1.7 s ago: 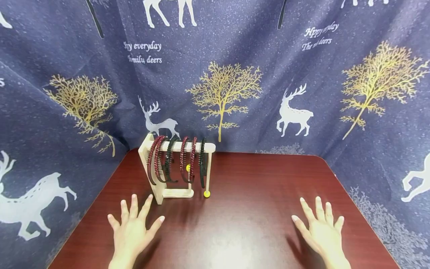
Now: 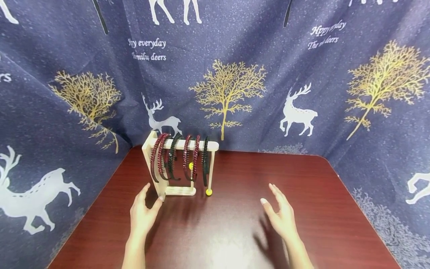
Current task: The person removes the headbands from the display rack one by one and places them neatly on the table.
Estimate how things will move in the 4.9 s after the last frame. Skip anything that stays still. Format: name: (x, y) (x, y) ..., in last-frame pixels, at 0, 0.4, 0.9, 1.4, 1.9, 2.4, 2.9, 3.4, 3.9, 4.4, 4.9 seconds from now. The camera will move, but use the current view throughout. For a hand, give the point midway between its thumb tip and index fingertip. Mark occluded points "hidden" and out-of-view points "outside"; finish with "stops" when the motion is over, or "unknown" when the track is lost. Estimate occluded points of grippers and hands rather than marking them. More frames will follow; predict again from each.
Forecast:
black headband: (205, 157) (205, 157) (205, 157) (205, 157) (205, 157) (205, 157) (206, 153) (216, 146) (225, 147) (231, 151) (234, 154)
right hand: (265, 194) (253, 189) (237, 187) (226, 184) (218, 180) (204, 178) (206, 179) (214, 173) (226, 171) (234, 171) (237, 174)

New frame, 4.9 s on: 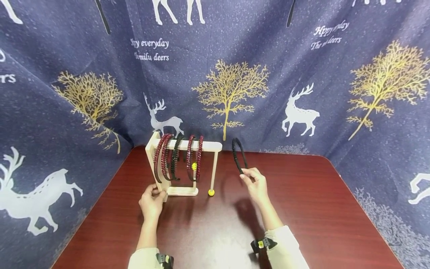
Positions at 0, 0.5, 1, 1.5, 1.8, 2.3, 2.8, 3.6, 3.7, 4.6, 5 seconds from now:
black headband: (236, 155) (240, 156) (239, 159) (236, 159) (234, 161) (237, 164) (234, 165) stops

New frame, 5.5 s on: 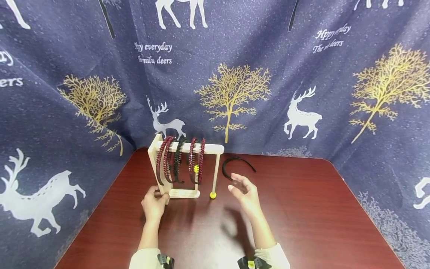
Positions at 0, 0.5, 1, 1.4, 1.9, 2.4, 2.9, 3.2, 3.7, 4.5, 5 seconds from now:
dark red beaded headband: (202, 158) (202, 158) (202, 158) (202, 158) (203, 158) (206, 155) (222, 151) (231, 152) (243, 160) (246, 177) (238, 186)
right hand: (230, 181) (219, 182) (204, 183) (199, 182) (199, 184) (204, 181) (217, 179) (223, 179) (234, 185) (242, 199) (239, 204)

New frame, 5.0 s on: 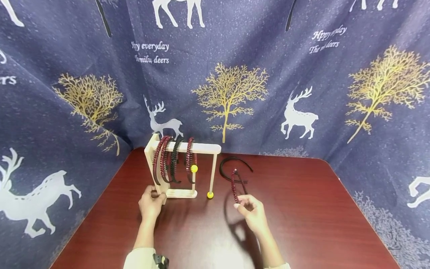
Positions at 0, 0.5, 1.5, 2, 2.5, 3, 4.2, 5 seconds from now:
dark red beaded headband: (235, 186) (232, 193) (231, 197) stops
right hand: (236, 204) (231, 208) (228, 215) (227, 209) (221, 194) (207, 188) (189, 179) (190, 180)

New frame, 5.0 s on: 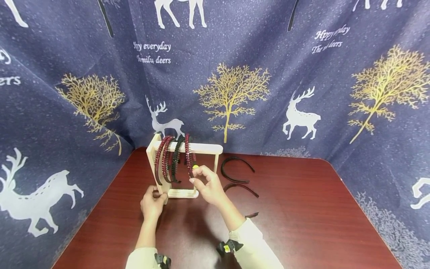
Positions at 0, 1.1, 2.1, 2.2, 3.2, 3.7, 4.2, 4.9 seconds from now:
dark red beaded headband: (188, 155) (202, 152) (223, 155) (225, 157) (249, 163) (261, 164) (268, 165) (271, 165)
right hand: (192, 180) (201, 179) (219, 181) (221, 181) (244, 184) (258, 184) (266, 182) (269, 179)

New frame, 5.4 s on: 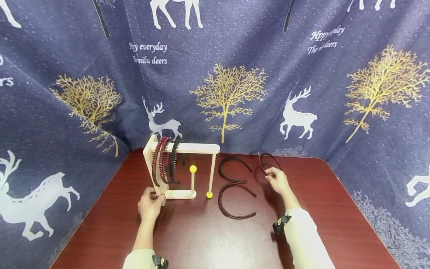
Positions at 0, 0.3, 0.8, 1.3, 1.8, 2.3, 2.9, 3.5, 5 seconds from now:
right hand: (266, 175) (265, 176) (263, 179) (263, 180) (266, 176) (269, 174) (265, 176) (254, 184) (207, 183)

